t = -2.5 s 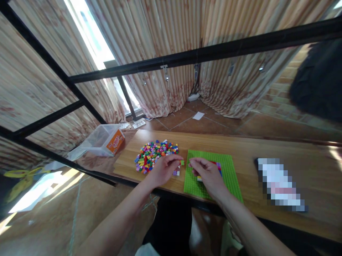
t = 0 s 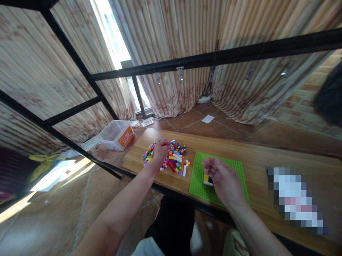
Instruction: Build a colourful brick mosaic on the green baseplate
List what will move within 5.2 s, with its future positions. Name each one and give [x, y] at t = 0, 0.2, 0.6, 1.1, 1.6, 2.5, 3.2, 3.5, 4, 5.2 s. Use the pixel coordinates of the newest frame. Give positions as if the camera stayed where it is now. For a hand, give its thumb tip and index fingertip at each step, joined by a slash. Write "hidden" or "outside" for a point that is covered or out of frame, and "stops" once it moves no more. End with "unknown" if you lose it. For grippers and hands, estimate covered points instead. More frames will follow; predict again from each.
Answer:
small red brick: hidden hidden hidden hidden [185, 152] [196, 177] [195, 177] [197, 177] [195, 177] [193, 181]
left hand: [168, 148]/[172, 145] [167, 147]/[171, 145] [170, 147]/[173, 145] [172, 148]/[175, 146] [186, 156]/[185, 152] [198, 175]/[196, 180] [199, 177]/[196, 172] [200, 176]/[196, 174] [198, 180]/[197, 175] [146, 166]/[144, 157]
right hand: [215, 160]/[208, 162] [210, 160]/[204, 163] [211, 160]/[205, 163] [210, 161]/[205, 163] [204, 163]/[201, 160] [195, 184]/[192, 177] [196, 184]/[192, 174] [197, 181]/[196, 179] [198, 181]/[194, 178] [195, 185]/[193, 182]

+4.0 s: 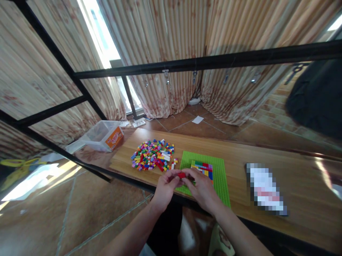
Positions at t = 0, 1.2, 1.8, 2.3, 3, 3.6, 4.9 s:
small red brick: [183, 175] [181, 179] [191, 176] [191, 180] [189, 182] hidden hidden
small red brick: [180, 175] [179, 179] [189, 173] [188, 178] [186, 181] hidden hidden
small lilac brick: hidden [132, 166] [168, 173] [175, 180] [175, 180] [168, 189] hidden
left hand: [183, 178]/[182, 173] [134, 167]/[133, 158] [168, 175]/[169, 168] [176, 178]/[175, 176] [179, 180]/[178, 182] [173, 183]/[174, 187] [151, 146]/[155, 146]
right hand: [183, 178]/[180, 176] [180, 182]/[179, 180] [193, 169]/[188, 168] [176, 177]/[174, 179] [176, 178]/[175, 183] [170, 190]/[168, 195] [188, 170]/[186, 169]

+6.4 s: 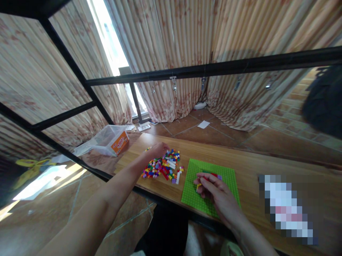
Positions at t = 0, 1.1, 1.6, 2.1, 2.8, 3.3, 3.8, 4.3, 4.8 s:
small red brick: hidden [222, 169] [220, 170] [216, 171] [215, 171] [218, 173] [218, 170] [217, 171] [205, 170]
small red brick: hidden [219, 169] [217, 168] [215, 169] [213, 171] [216, 171] [216, 169] [214, 170] [203, 169]
small light blue brick: hidden [189, 181] [181, 170] [164, 181] [143, 175] [144, 173] [145, 172] [146, 170] [188, 172]
left hand: [164, 152]/[170, 151] [193, 185]/[194, 184] [183, 175]/[184, 174] [166, 186]/[167, 185] [146, 176]/[145, 174] [153, 168]/[152, 167] [139, 167]/[139, 170] [149, 169]/[148, 169] [191, 173]/[193, 173]
right hand: [200, 178]/[196, 176] [218, 169]/[217, 167] [218, 170]/[216, 168] [216, 171]/[215, 170] [215, 172]/[213, 171] [217, 174]/[216, 169] [216, 171]/[215, 170] [218, 172]/[215, 170] [205, 170]/[202, 169]

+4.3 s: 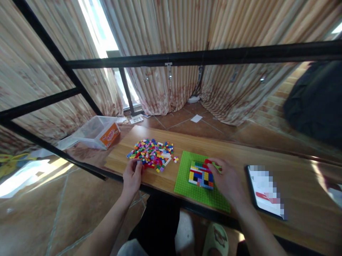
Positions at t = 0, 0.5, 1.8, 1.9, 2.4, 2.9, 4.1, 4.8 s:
small red brick: [209, 162] [198, 162] [195, 163] [196, 163] [197, 163] hidden hidden hidden
small red brick: [206, 161] [195, 161] [193, 163] [193, 163] [194, 162] hidden hidden hidden
small light blue brick: [139, 163] [182, 164] [187, 164] [187, 164] [185, 163] [188, 165] [190, 166] [191, 166]
left hand: [142, 162]/[141, 162] [184, 165]/[186, 165] [189, 167]/[190, 166] [189, 166]/[190, 166] [187, 167]/[188, 161] [187, 170]/[191, 165] stops
right hand: [210, 163]/[207, 162] [198, 162]/[195, 161] [196, 163]/[192, 164] [195, 164]/[192, 164] [198, 164]/[195, 161] [188, 168]/[186, 165] [191, 169]/[188, 165] [193, 168]/[190, 165]

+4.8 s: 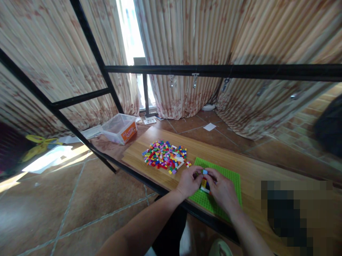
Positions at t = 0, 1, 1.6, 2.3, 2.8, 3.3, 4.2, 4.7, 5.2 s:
small light blue brick: [205, 172] [236, 163] [253, 166] hidden hidden hidden hidden hidden hidden
long white brick: hidden [194, 168] [217, 172] stops
left hand: [202, 176]/[205, 172] [191, 170]/[190, 172] [210, 173]/[213, 176] [215, 171]/[220, 172] [208, 165]/[213, 164] [211, 169]/[213, 166] [211, 169]/[215, 168] [174, 163]/[175, 158] [171, 163]/[175, 159]
right hand: [206, 175]/[203, 171] [236, 164]/[235, 163] [256, 169]/[256, 165] [222, 172]/[216, 172] [221, 173]/[216, 173] [221, 174]/[216, 174] [220, 174]/[217, 175] [233, 174]/[232, 173] [225, 174]/[223, 173]

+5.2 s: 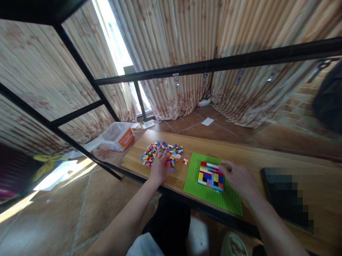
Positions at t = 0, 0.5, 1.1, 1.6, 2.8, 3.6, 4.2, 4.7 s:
small light blue brick: hidden hidden hidden hidden [227, 174] [231, 168] [218, 168] [217, 168]
long white brick: [177, 156] [177, 156] [181, 161] [183, 164] [211, 169] [213, 177] stops
left hand: [168, 162]/[171, 158] [172, 155]/[177, 153] [178, 160]/[183, 160] [179, 168]/[188, 166] [203, 176]/[207, 172] [209, 177]/[212, 178] [208, 179]/[210, 179] [207, 180]/[210, 179]
right hand: [221, 166]/[219, 165] [220, 165]/[218, 165] [218, 165]/[217, 165] [216, 165]/[216, 166] [227, 173]/[226, 176] [229, 170]/[223, 164] [216, 170]/[214, 167] [218, 168]/[215, 168]

